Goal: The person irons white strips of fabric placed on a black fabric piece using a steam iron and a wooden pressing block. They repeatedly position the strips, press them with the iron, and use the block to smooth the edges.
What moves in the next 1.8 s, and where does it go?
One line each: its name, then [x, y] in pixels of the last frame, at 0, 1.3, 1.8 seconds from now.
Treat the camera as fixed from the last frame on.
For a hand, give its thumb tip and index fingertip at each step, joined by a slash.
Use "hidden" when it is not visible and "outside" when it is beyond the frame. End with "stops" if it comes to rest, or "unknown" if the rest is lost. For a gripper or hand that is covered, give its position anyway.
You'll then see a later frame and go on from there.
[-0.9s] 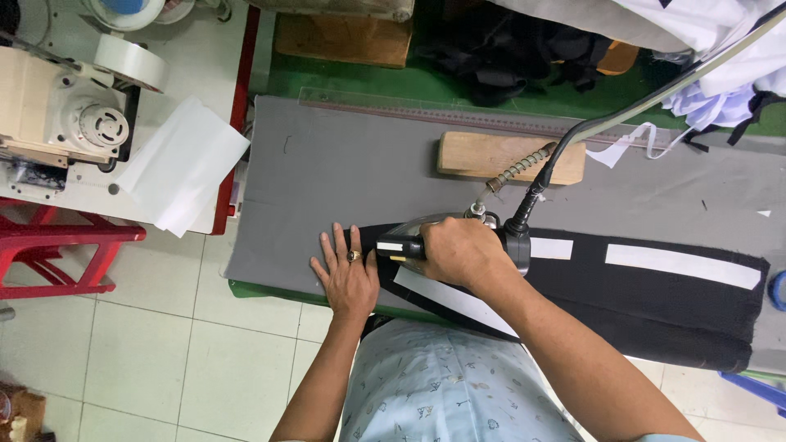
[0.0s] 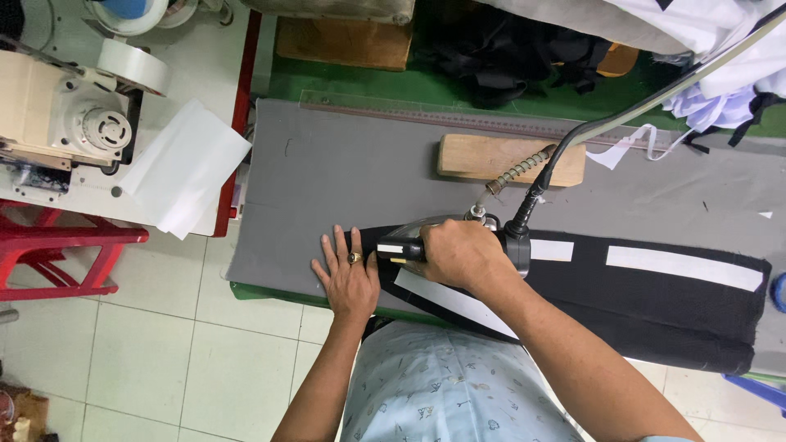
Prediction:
left hand: [373, 255]/[354, 231] [353, 208]/[363, 222] [503, 199]/[503, 186]

